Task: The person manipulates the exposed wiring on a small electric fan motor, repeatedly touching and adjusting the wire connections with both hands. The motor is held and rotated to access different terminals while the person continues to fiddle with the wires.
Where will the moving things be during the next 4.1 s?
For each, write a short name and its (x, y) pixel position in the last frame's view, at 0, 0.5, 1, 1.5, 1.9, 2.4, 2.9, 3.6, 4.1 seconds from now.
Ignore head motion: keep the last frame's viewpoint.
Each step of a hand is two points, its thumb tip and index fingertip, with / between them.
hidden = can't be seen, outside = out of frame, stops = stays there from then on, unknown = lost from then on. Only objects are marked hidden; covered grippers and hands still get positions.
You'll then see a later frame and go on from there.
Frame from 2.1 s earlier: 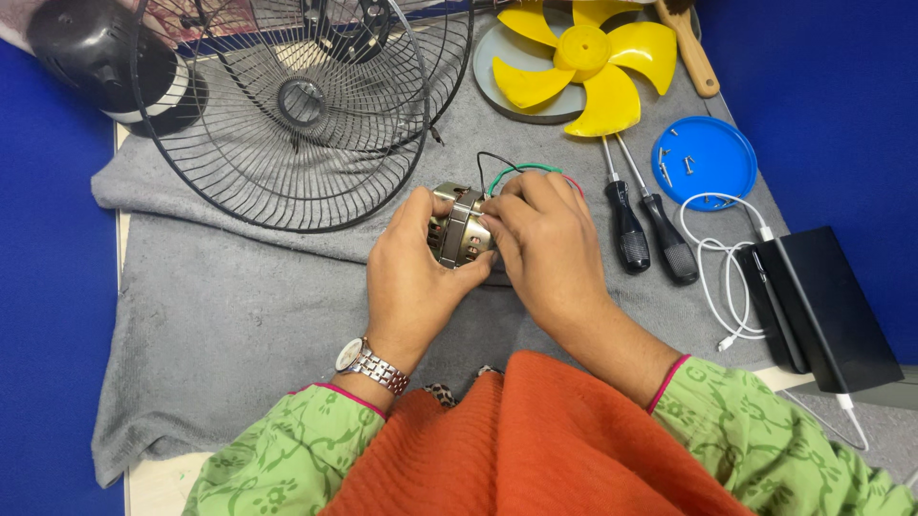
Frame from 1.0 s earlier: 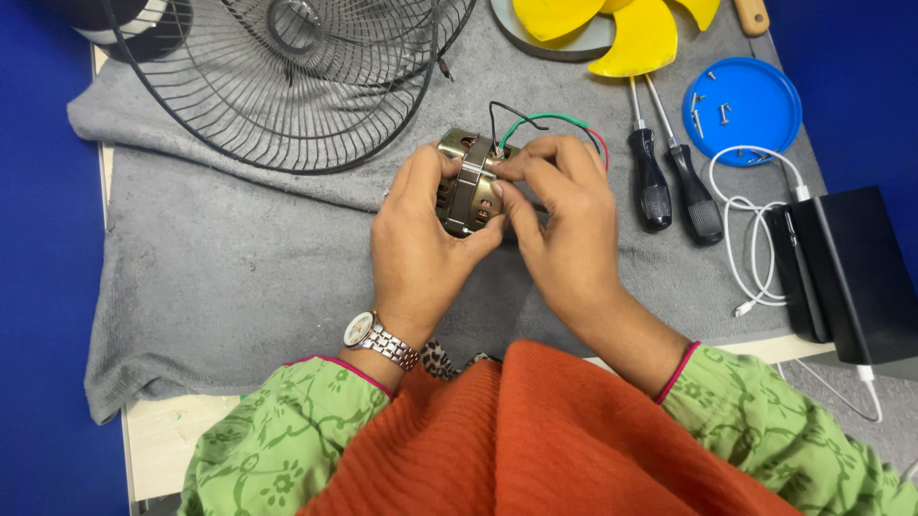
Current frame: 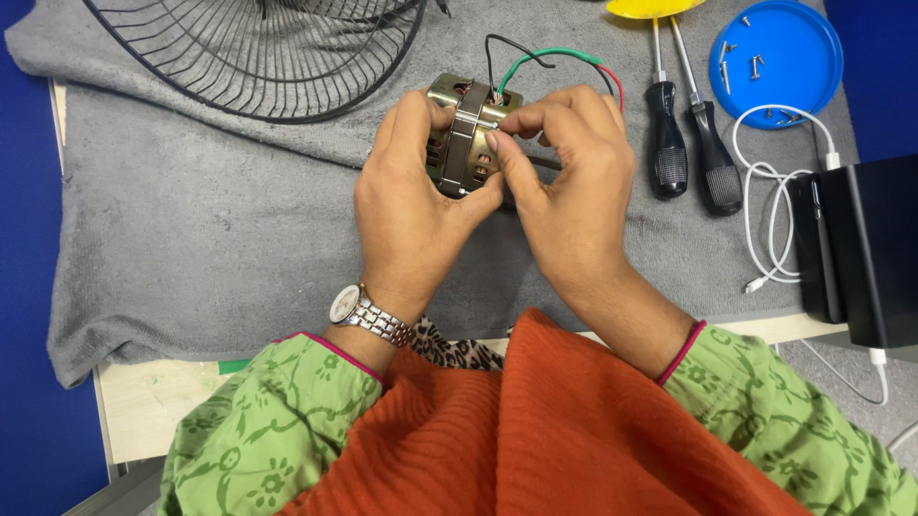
right hand: (499, 139)/(515, 129) (500, 133)/(507, 120) (494, 134)/(507, 123) (495, 129)/(504, 122) (502, 128)/(497, 113) (498, 125)/(498, 112) (511, 141)/(498, 111) (498, 132)/(499, 120) (500, 140)/(492, 109)

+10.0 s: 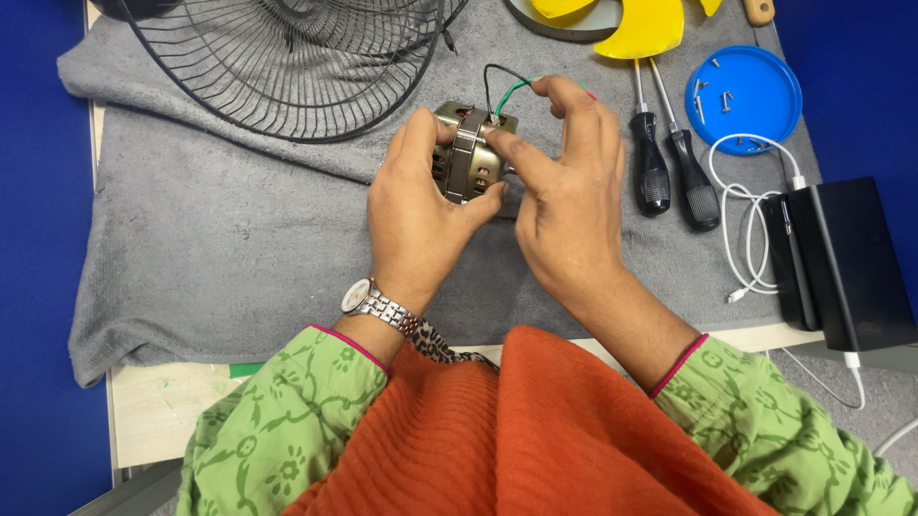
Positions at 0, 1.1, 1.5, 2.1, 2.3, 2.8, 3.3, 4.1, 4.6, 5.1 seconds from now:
right hand: (536, 176)/(495, 132) (536, 171)/(492, 134) (537, 175)/(496, 131) (530, 175)/(491, 137) (535, 174)/(494, 131) (531, 177)/(492, 133) (529, 179)/(491, 135) (521, 180)/(490, 139) (524, 178)/(489, 134) (509, 184)/(482, 140)

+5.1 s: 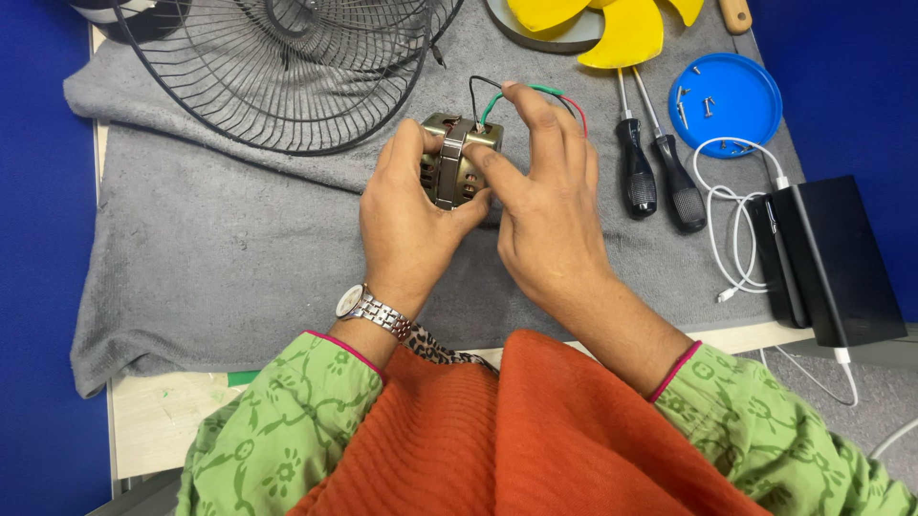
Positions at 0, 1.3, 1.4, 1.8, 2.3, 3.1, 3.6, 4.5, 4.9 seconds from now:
right hand: (502, 189)/(475, 147) (472, 174)/(475, 153) (474, 171)/(480, 151) (487, 153)/(487, 144) (480, 161)/(488, 147) (482, 160)/(495, 151) (483, 160)/(488, 145) (481, 151)/(491, 150) (487, 196)/(481, 154)

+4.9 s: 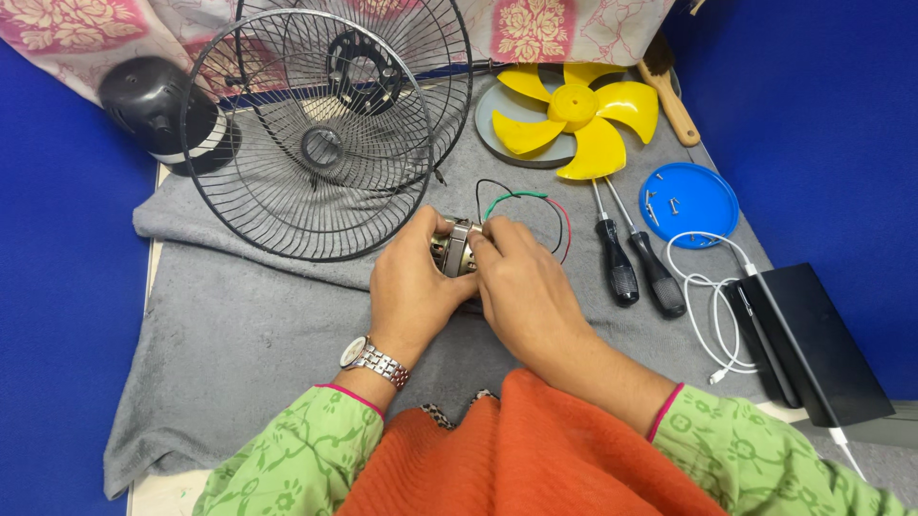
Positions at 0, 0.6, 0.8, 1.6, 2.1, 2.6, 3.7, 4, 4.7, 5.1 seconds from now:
right hand: (482, 269)/(476, 237) (492, 279)/(475, 228) (489, 281)/(474, 229) (497, 294)/(478, 233) (492, 288)/(481, 224) (503, 305)/(480, 243) (502, 300)/(479, 230) (491, 284)/(478, 230) (492, 290)/(480, 232) (492, 280)/(482, 224)

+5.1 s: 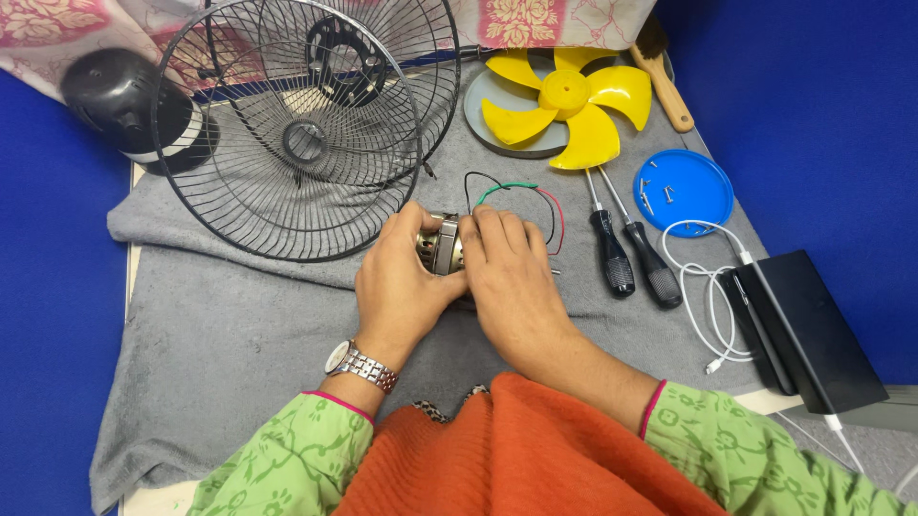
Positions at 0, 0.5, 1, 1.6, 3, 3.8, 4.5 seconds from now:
right hand: (480, 272)/(468, 217) (470, 237)/(473, 225) (472, 227)/(474, 223) (469, 235)/(470, 222) (471, 231)/(475, 225) (471, 236)/(472, 226) (471, 242)/(471, 228)

